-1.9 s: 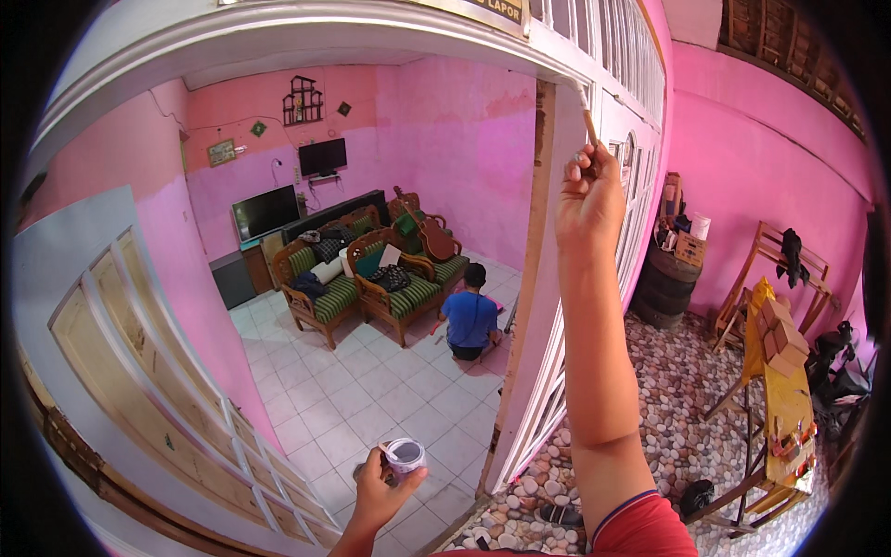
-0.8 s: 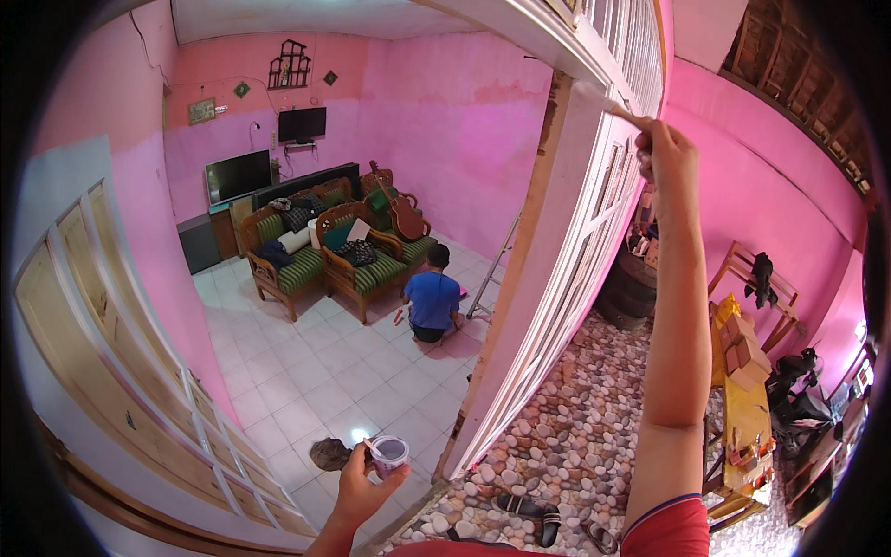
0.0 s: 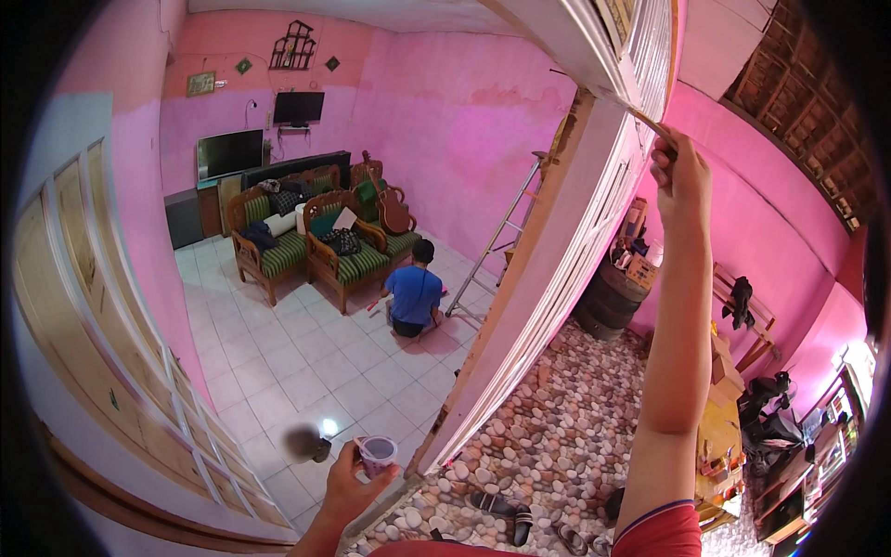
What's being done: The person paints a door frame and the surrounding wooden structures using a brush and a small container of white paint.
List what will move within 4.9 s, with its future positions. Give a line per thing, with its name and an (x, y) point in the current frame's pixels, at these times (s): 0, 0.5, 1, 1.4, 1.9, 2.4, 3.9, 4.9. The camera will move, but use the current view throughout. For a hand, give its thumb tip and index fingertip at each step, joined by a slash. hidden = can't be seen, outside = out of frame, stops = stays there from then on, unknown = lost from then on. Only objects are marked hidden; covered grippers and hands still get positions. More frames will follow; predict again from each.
wooden-handled paintbrush: (645, 120) (631, 119) (641, 130) (632, 127) (586, 213) (568, 268) (500, 402) (548, 400)
small paint can with stir stick: (377, 457) (377, 460) (375, 459) (377, 460) (381, 461) (417, 437) (481, 421) (495, 404)
left hand: (397, 471)/(375, 447) (396, 472)/(377, 449) (395, 474)/(375, 450) (396, 474)/(378, 449) (399, 477)/(380, 451) (432, 453)/(414, 424) (478, 443)/(492, 409) (494, 423)/(501, 393)
right hand: (675, 132)/(662, 131) (655, 127)/(641, 124) (663, 139)/(650, 136) (648, 133)/(646, 132) (596, 226)/(594, 209) (574, 286)/(573, 274) (507, 426)/(513, 418) (561, 409)/(559, 404)

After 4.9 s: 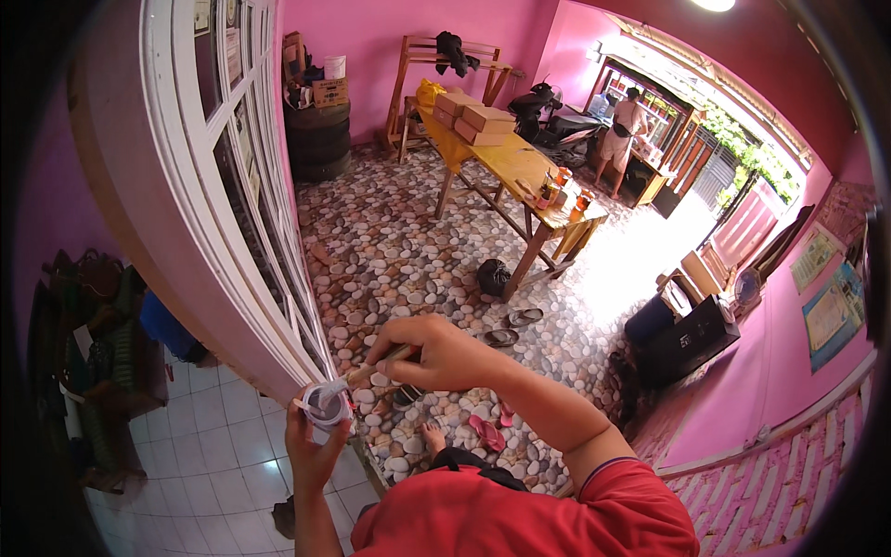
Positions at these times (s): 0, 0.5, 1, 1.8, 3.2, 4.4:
wooden-handled paintbrush: (365, 372) (370, 354) (329, 281) (117, 199) hidden hidden
small paint can with stir stick: (324, 407) (318, 392) (304, 406) (299, 445) (304, 447) (307, 446)
left hand: (348, 423)/(313, 389) (344, 411)/(301, 371) (333, 422)/(293, 385) (323, 455)/(288, 430) (324, 457)/(293, 435) (328, 457)/(297, 435)
right hand: (389, 366)/(378, 358) (402, 334)/(390, 342) (376, 274)/(359, 275) (135, 179)/(127, 158) unknown

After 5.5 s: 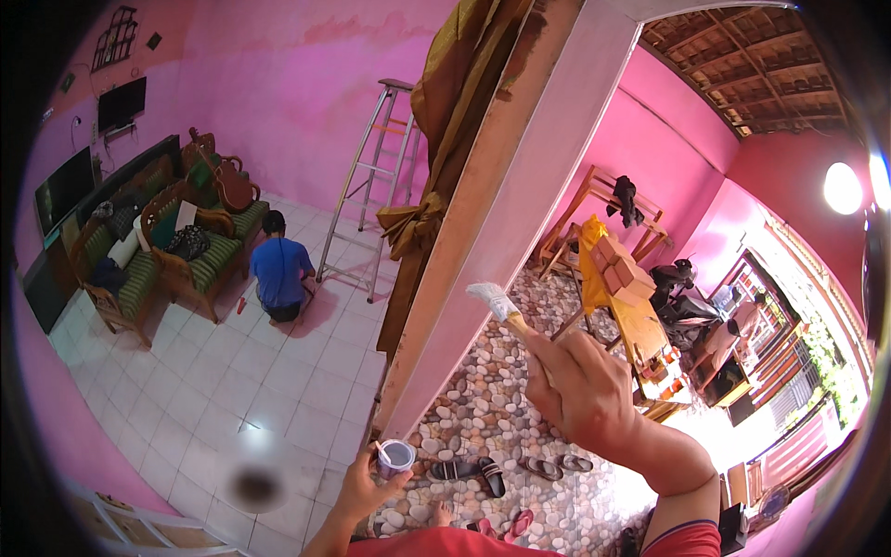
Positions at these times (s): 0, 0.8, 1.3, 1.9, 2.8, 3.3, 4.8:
wooden-handled paintbrush: (518, 324) (559, 231) (544, 268) (510, 322) (535, 305) (513, 339) (521, 376)
right hand: (542, 360)/(537, 326) (562, 277)/(570, 250) (558, 301)/(562, 270) (539, 351)/(536, 325) (565, 334)/(567, 308) (535, 375)/(531, 341) (545, 410)/(533, 388)

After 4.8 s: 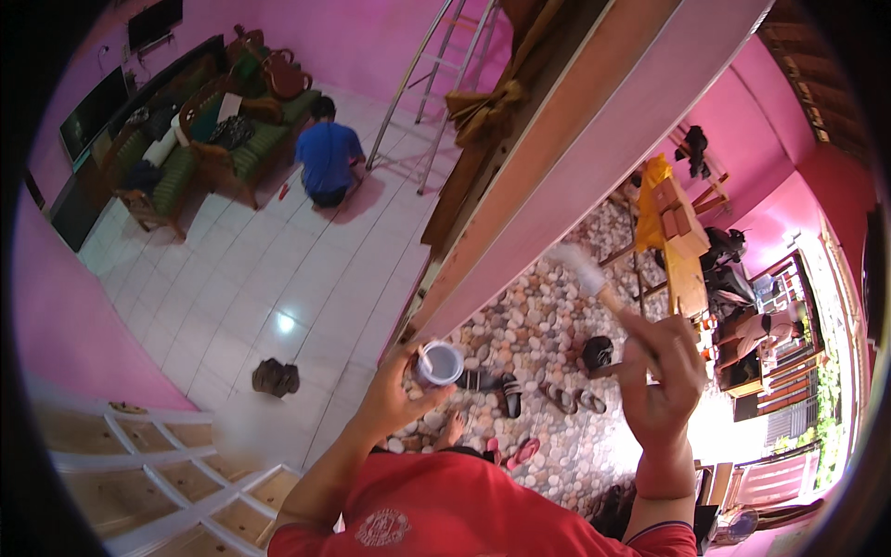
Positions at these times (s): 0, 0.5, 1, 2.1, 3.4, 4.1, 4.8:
wooden-handled paintbrush: (610, 298) (496, 386) (510, 370) (655, 229) (641, 253) (596, 251) (541, 285)
small paint can with stir stick: (437, 366) (451, 372) (459, 362) (471, 340) (443, 369) (428, 373) (424, 377)
left hand: (449, 392)/(430, 349) (456, 399)/(452, 343) (472, 392)/(462, 336) (485, 368)/(468, 318) (456, 394)/(439, 345) (443, 398)/(424, 357) (437, 401)/(419, 359)
right hand: (626, 346)/(622, 317) (533, 409)/(520, 386) (543, 393)/(531, 375) (679, 259)/(679, 237) (648, 303)/(660, 270) (598, 298)/(603, 271) (551, 325)/(557, 293)

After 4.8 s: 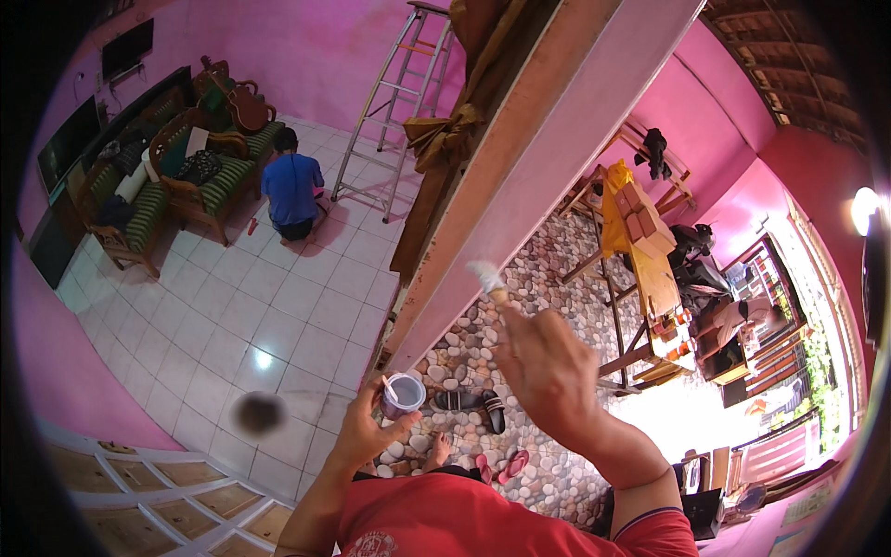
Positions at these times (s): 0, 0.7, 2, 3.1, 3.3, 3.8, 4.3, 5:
wooden-handled paintbrush: (500, 297) (548, 231) (543, 274) (611, 247) (584, 237) (650, 180) (544, 292) (486, 309)
small paint can with stir stick: (402, 395) hidden hidden (398, 411) (408, 406) (449, 402) (472, 416) (419, 434)
right hand: (513, 332)/(515, 302) (546, 283)/(550, 253) (537, 321)/(546, 290) (630, 287)/(638, 259) (599, 274)/(602, 242) (649, 225)/(662, 197) (566, 310)/(565, 293) (499, 337)/(498, 324)

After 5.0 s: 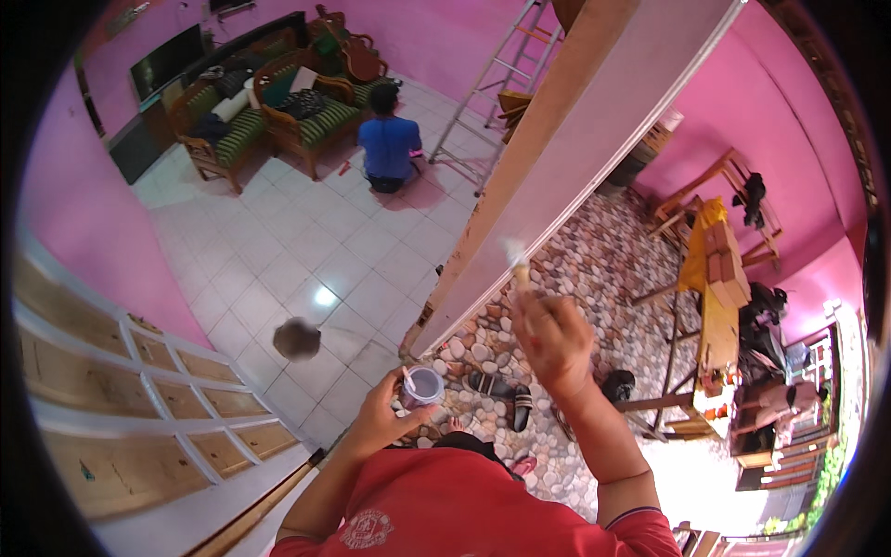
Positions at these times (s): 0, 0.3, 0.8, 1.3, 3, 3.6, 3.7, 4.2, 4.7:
wooden-handled paintbrush: (522, 274) (511, 285) (495, 284) (493, 267) (502, 288) (574, 324) (572, 334) (534, 379) (516, 436)
small paint can with stir stick: (422, 389) (388, 390) (376, 395) (358, 389) (351, 391) (369, 416) (389, 424) (464, 460) (481, 523)
left hand: (432, 412)/(415, 370) (398, 417)/(388, 374) (382, 421)/(374, 377) (365, 413)/(356, 370) (362, 412)/(351, 374) (393, 432)/(367, 400) (411, 437)/(382, 407) (487, 468)/(454, 448) (504, 520)/(468, 517)
right hand: (527, 309)/(528, 293) (516, 313)/(516, 293) (496, 304)/(498, 286) (494, 297)/(495, 276) (505, 319)/(512, 299) (598, 344)/(592, 329) (595, 347)/(586, 335) (554, 381)/(545, 376) (532, 440)/(523, 435)

